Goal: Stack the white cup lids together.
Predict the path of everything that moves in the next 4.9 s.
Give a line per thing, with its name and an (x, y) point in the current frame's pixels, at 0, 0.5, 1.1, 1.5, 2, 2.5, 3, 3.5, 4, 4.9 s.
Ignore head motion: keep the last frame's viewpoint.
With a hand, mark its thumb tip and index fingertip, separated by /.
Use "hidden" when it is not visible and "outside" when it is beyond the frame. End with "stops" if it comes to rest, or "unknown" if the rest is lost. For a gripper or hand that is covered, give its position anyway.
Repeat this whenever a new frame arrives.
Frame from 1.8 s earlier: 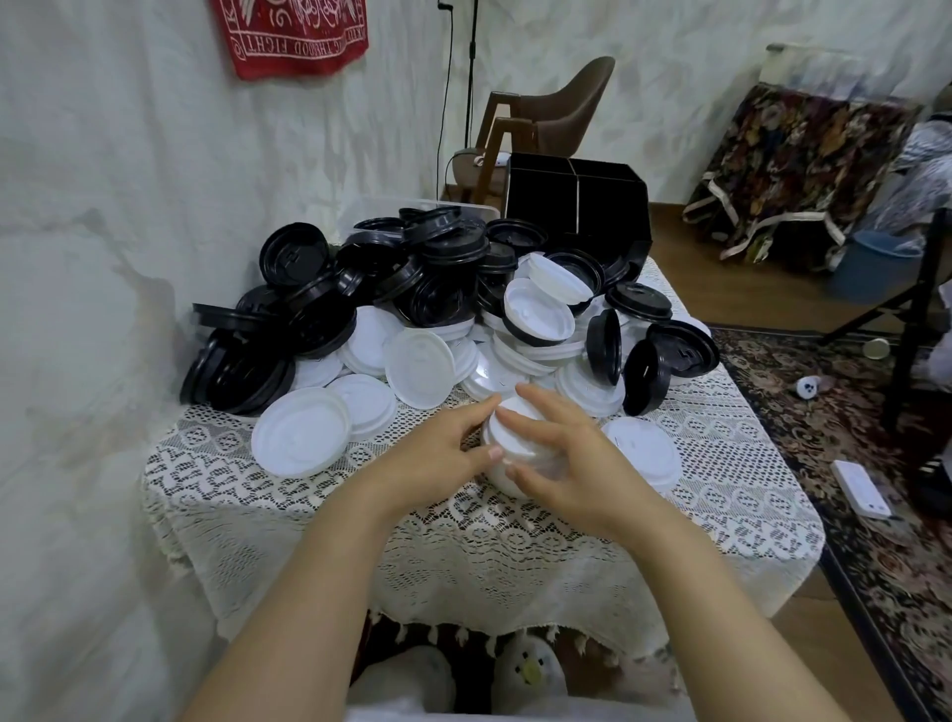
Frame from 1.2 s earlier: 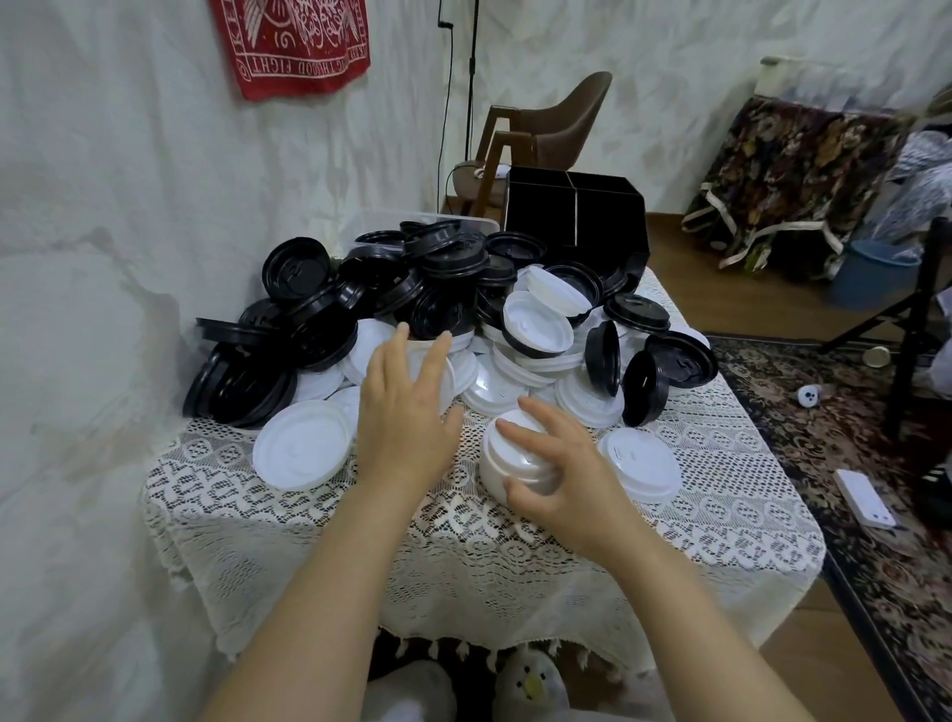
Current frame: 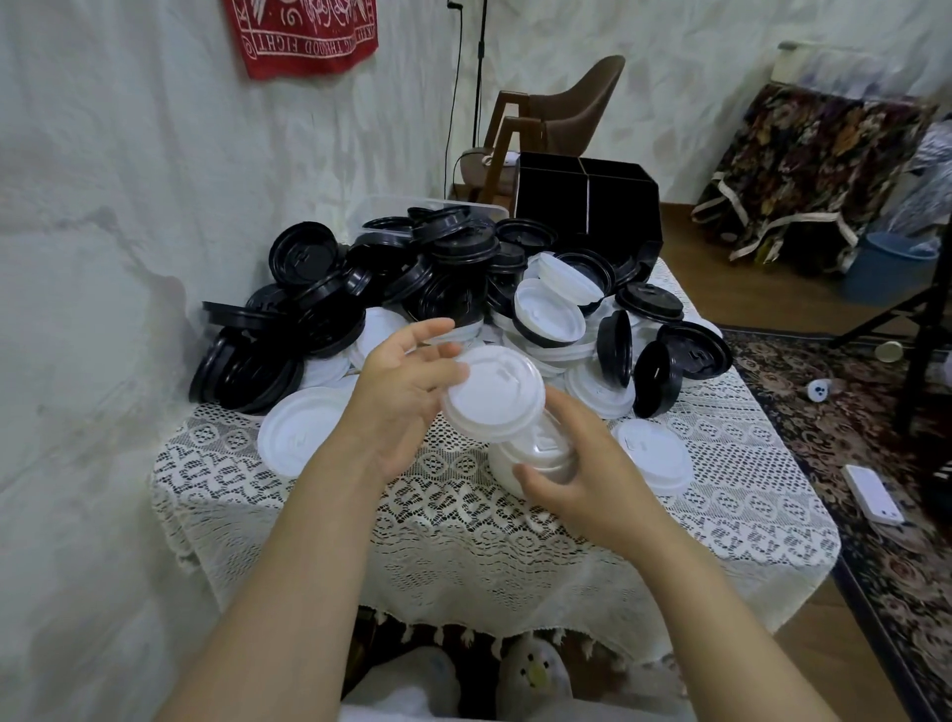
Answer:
white cup lid: (492, 393) (508, 421) (525, 392) (545, 425) (538, 427) (538, 427) hidden hidden hidden hidden
white cup lid: (653, 456) (653, 456) (653, 456) (653, 456) (652, 455) (613, 419) (541, 423) stops
white cup lid: (303, 433) (303, 433) (303, 433) (303, 433) (303, 433) (303, 433) (303, 433) (303, 433) (295, 438) (436, 409)
left hand: (465, 374)/(458, 326) (513, 368)/(499, 335) (554, 437)/(515, 343) (565, 470)/(540, 378) (554, 475)/(539, 379) (554, 481)/(537, 381) (554, 483)/(512, 362) (467, 417)/(450, 364) (354, 445)/(334, 384) (465, 439)/(427, 358)
right hand: (506, 477)/(517, 379) (491, 483)/(525, 360) (542, 447)/(576, 351) (672, 454)/(688, 407) (619, 490)/(664, 409) (594, 475)/(603, 382) (520, 477)/(507, 391) (506, 470)/(509, 402) stops

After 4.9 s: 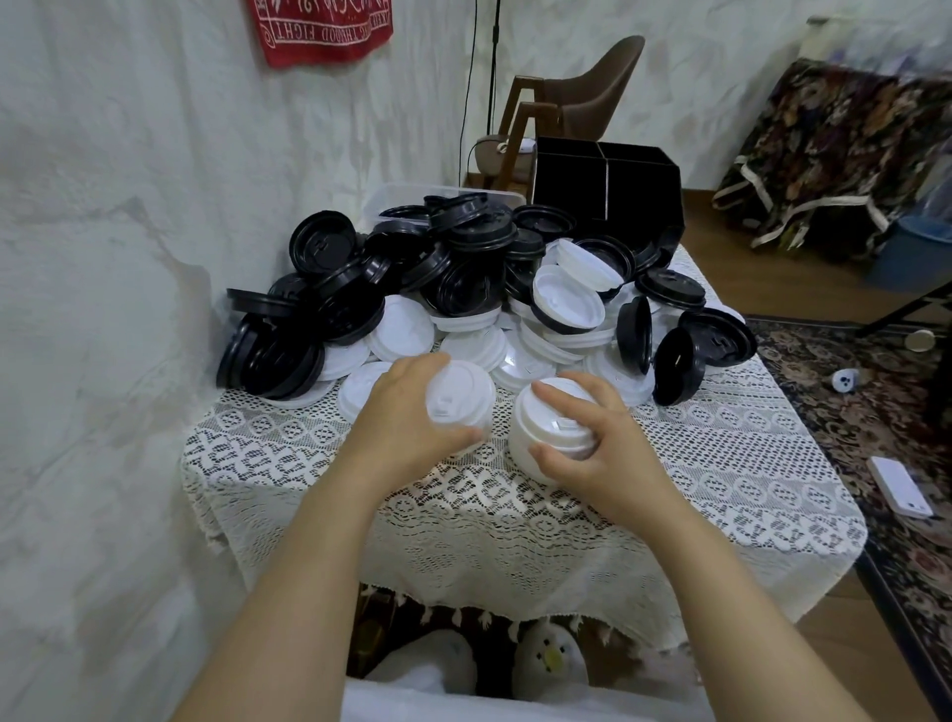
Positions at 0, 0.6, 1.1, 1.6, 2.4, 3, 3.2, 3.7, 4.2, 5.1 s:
white cup lid: (455, 395) (521, 378) (568, 404) (568, 408) (557, 408) hidden hidden hidden hidden hidden
white cup lid: hidden hidden (450, 414) (450, 414) (467, 421) (563, 396) (567, 399) (565, 406) stops
white cup lid: (369, 392) (369, 392) (369, 392) (369, 392) (369, 392) (369, 392) (369, 392) (369, 392) (385, 393) (443, 409)
left hand: (483, 425)/(446, 345) (555, 402)/(497, 330) (608, 429)/(539, 347) (584, 444)/(551, 357) (499, 445)/(453, 348) (581, 431)/(551, 341) (582, 432)/(553, 346) (583, 432)/(561, 358) (428, 408)/(379, 351) (463, 434)/(425, 357)
right hand: (528, 452)/(529, 387) (524, 448)/(555, 360) (552, 469)/(573, 363) (541, 461)/(545, 388) (536, 454)/(544, 389) (538, 454)/(560, 375) (540, 456)/(561, 380) (541, 466)/(549, 381) (552, 443)/(545, 402) (555, 439)/(549, 402)

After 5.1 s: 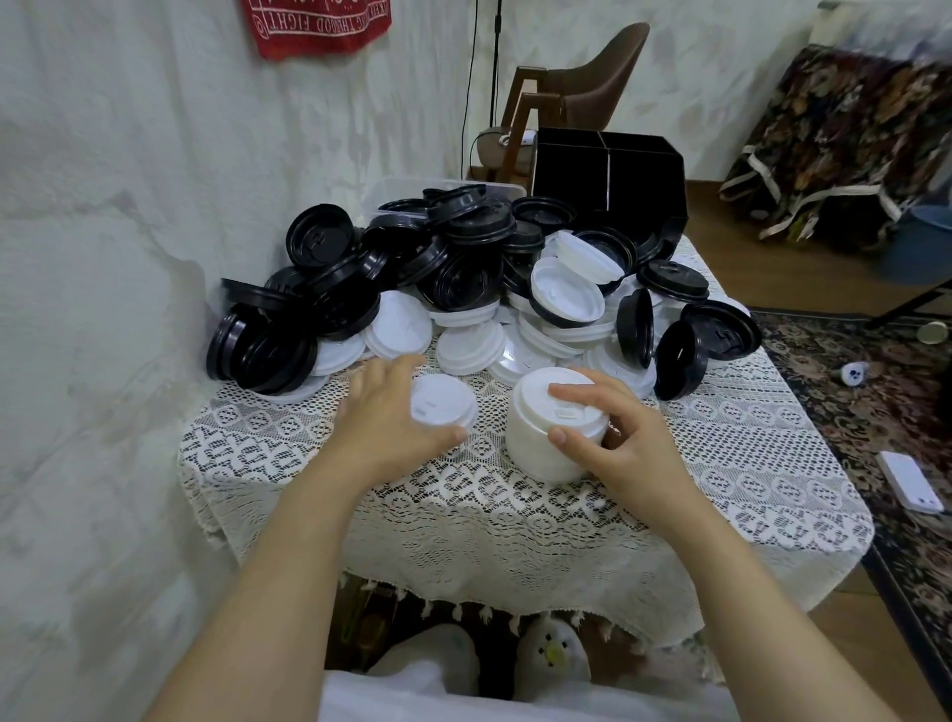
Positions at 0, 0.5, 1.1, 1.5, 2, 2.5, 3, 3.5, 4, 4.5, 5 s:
stack of white cup lids: (555, 426) (555, 426) (555, 426) (555, 426) (571, 428) (565, 424) (455, 396) (476, 394) stops
white cup lid: (439, 405) (449, 409) (564, 387) (567, 396) (570, 404) (563, 400) (460, 374) (479, 371) stops
white cup lid: (567, 290) (567, 290) (567, 290) (567, 290) (567, 290) (567, 290) (567, 290) (567, 290) (570, 300) (596, 312) (580, 436)
left hand: (460, 430)/(422, 353) (464, 440)/(436, 359) (592, 414)/(552, 342) (590, 426)/(556, 354) (593, 439)/(581, 361) (588, 437)/(567, 357) (490, 408)/(460, 333) (498, 399)/(461, 326) (505, 399)/(465, 327) stops
right hand: (552, 435)/(546, 398) (551, 443)/(559, 369) (547, 444)/(562, 373) (549, 455)/(575, 357) (550, 456)/(562, 372) (533, 484)/(554, 385) (458, 458)/(461, 357) (571, 336)/(582, 312) (568, 339)/(573, 333) (631, 299)/(613, 309) (570, 398)/(604, 378)

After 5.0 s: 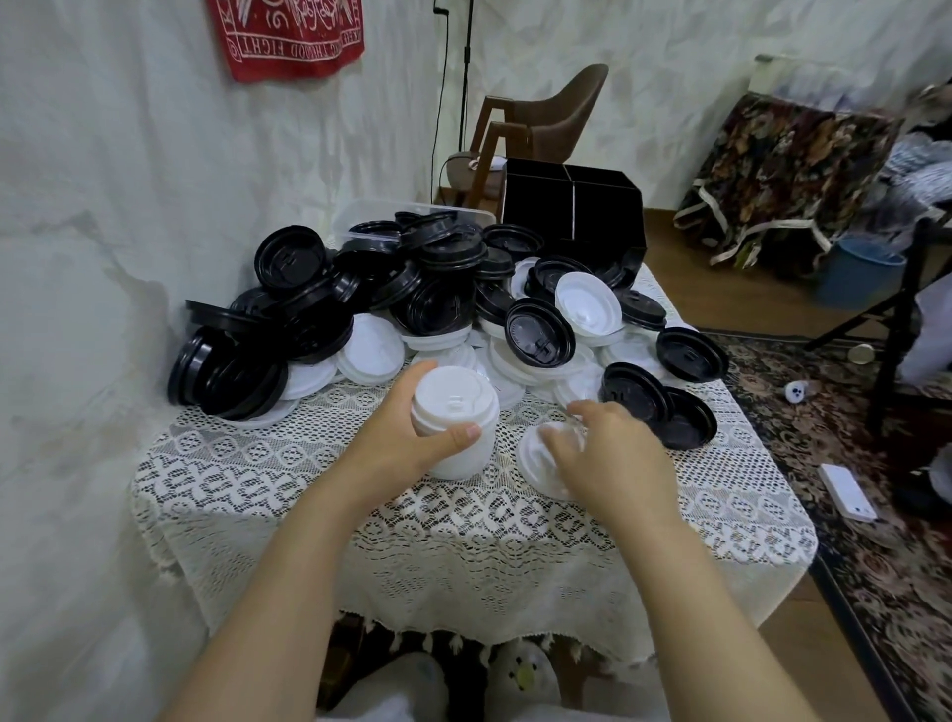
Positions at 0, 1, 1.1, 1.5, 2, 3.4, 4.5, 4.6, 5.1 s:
white cup lid: (550, 459) (558, 416) (555, 388) (470, 403) (464, 407) (470, 404) (470, 404) (470, 404) hidden
white cup lid: hidden hidden hidden hidden hidden (550, 348) (566, 445) (568, 401) (467, 397)
left hand: (477, 421)/(442, 353) (488, 445)/(449, 360) (495, 451)/(455, 369) (500, 458)/(466, 375) (496, 461)/(458, 367) (493, 427)/(456, 356) (498, 434)/(458, 357) (500, 440)/(455, 357) (492, 460)/(460, 374)
right hand: (541, 422)/(573, 402) (539, 451)/(553, 372) (532, 423)/(551, 350) (466, 443)/(458, 369) (457, 434)/(447, 378) (581, 348)/(572, 342) (544, 481)/(551, 395) (540, 433)/(561, 355) (443, 432)/(447, 370)

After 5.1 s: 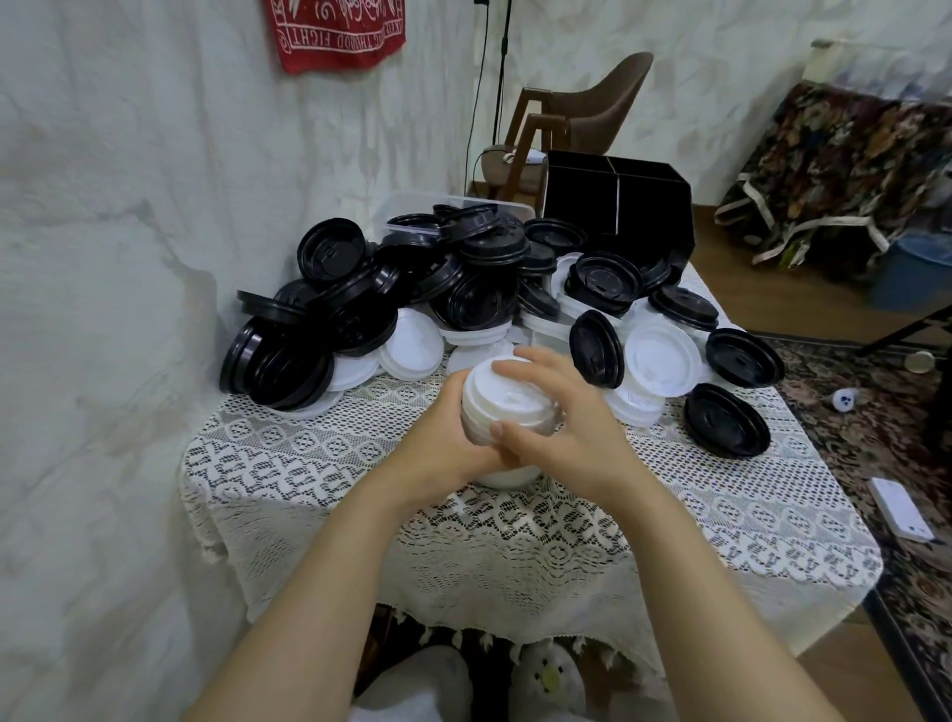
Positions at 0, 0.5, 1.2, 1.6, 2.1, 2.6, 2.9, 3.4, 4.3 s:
white cup lid: (662, 359) (662, 359) (663, 356) (645, 377) (635, 443) (627, 458) (627, 479) (599, 409) (508, 396)
left hand: (533, 459)/(500, 370) (545, 451)/(489, 349) (545, 429)/(501, 351) (543, 430)/(501, 352) (544, 424)/(501, 351) (542, 424)/(500, 351) (544, 424)/(502, 351) (549, 451)/(502, 353) (551, 444)/(498, 339)
right hand: (484, 429)/(488, 366) (502, 418)/(481, 376) (639, 398)/(646, 378) (649, 367)/(646, 365) (681, 452)/(679, 430) (633, 507)/(613, 401) (618, 527)/(619, 405) (585, 457)/(588, 357) (508, 404)/(490, 371)

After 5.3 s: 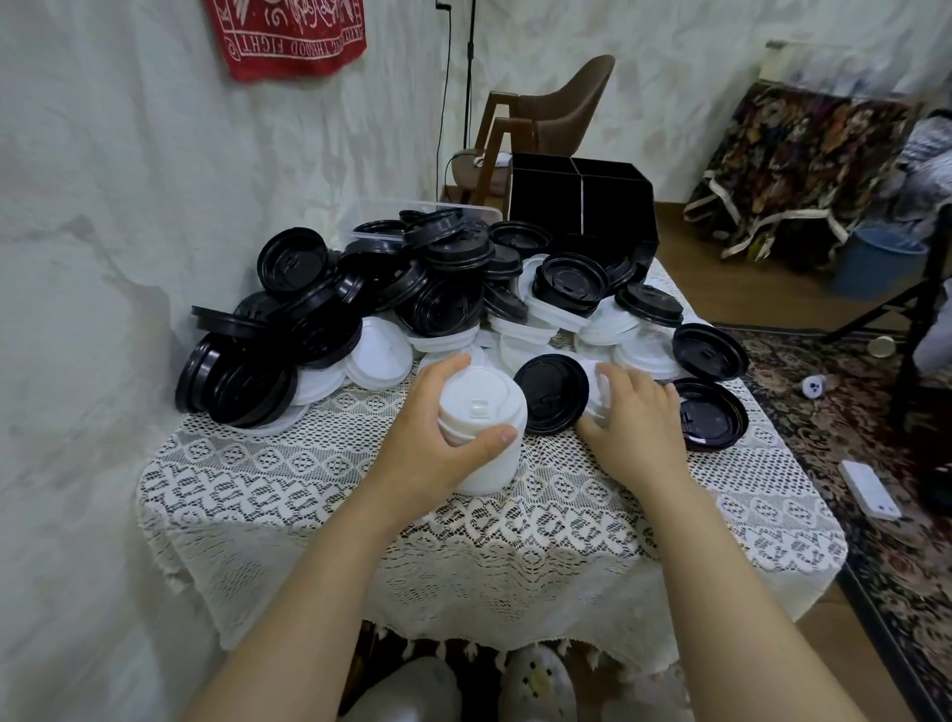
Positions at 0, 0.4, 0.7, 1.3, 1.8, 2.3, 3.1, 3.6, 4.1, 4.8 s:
white cup lid: (601, 392) (624, 342) (532, 347) (475, 400) (496, 404) (497, 400) (497, 400) (497, 400) (497, 400) hidden
white cup lid: (451, 362) (451, 362) (451, 362) (451, 362) (451, 362) (448, 370) (397, 428) (406, 431) (415, 373) (497, 397)
left hand: (509, 428)/(472, 353) (514, 427)/(475, 351) (530, 432)/(480, 357) (501, 463)/(459, 350) (507, 475)/(489, 371) (454, 393)/(425, 348) (389, 466)/(398, 379) (438, 466)/(397, 372) (431, 420)/(422, 324) (494, 440)/(502, 351)
right hand: (578, 410)/(600, 363) (588, 368)/(639, 314) (501, 382)/(526, 316) (444, 445)/(453, 377) (469, 454)/(480, 380) (467, 457)/(474, 389) (466, 456)/(473, 388) (466, 455)/(475, 387) (472, 454)/(486, 368) (469, 453)/(503, 357)

